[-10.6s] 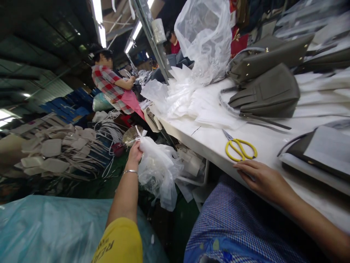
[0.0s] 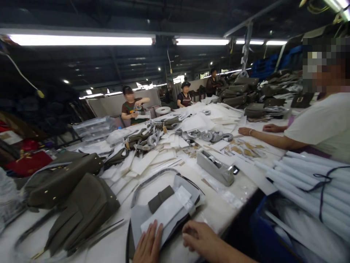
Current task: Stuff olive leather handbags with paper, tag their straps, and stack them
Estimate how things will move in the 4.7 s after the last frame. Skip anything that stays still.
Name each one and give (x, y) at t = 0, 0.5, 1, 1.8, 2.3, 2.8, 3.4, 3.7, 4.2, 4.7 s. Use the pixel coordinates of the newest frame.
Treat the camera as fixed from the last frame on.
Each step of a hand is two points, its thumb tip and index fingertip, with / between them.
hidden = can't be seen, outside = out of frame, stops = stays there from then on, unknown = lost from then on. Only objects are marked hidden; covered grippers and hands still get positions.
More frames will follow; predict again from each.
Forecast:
olive handbag wrapped in white paper: (164, 212) (158, 206) (157, 204) (151, 199) (154, 187) (175, 203) (172, 208) (172, 210) (174, 206) (178, 207)
strip of clear tape: hidden hidden hidden (193, 203) hidden hidden (157, 192) (149, 193) (160, 219) (169, 231)
left hand: (149, 246)/(162, 228) (154, 245)/(150, 227) (149, 241)/(147, 223) (145, 236)/(140, 218) (145, 224)/(142, 206) (172, 229)/(179, 215) (176, 234)/(182, 220) (175, 236)/(182, 219) (173, 236)/(176, 218) (175, 239)/(167, 223)
right hand: (184, 237)/(182, 238) (169, 240)/(169, 236) (214, 183)/(205, 176) (194, 214)/(190, 208) (160, 225)/(157, 205) (178, 204)/(171, 202) (149, 189)/(152, 188) (140, 186)/(147, 183) (164, 215)/(160, 218) (177, 224)/(170, 231)

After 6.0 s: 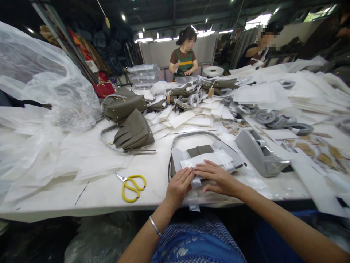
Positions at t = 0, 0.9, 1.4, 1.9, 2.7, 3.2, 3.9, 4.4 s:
strip of clear tape: (195, 178) (195, 178) hidden hidden (191, 179) (189, 172) hidden hidden
left hand: (189, 181)/(195, 172) (194, 183)/(196, 172) (187, 180)/(197, 175) (186, 178)/(196, 174) (188, 183)/(192, 181) (187, 181)/(191, 178) (187, 182)/(192, 173) (187, 182)/(193, 174)
right hand: (202, 190)/(194, 172) (203, 182)/(197, 182) (192, 209)/(190, 202) (197, 209)/(191, 209) (196, 177)/(192, 178) (187, 167)/(189, 168) (255, 148)/(254, 142) (266, 140)/(267, 147)

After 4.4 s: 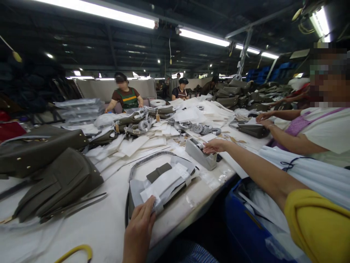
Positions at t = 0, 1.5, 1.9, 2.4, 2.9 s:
olive handbag wrapped in white paper: (161, 187) (159, 184) (155, 187) stops
strip of clear tape: (202, 148) (170, 192) (155, 197) (154, 197) (150, 189)
right hand: (200, 143)/(202, 147) (172, 191)/(172, 193) (153, 191)/(154, 191) (152, 196)/(152, 192) (144, 184)/(146, 178)

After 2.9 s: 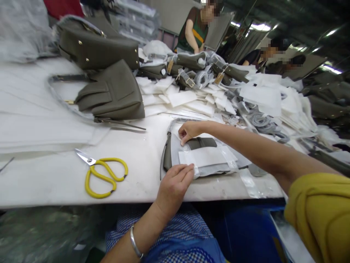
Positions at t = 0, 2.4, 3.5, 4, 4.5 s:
olive handbag wrapped in white paper: (202, 156) (179, 148) hidden hidden (269, 152)
brown paper hang tag: hidden hidden (291, 154) (314, 157) (345, 152)
left hand: (191, 177)/(195, 171) (156, 153)/(149, 139) unknown

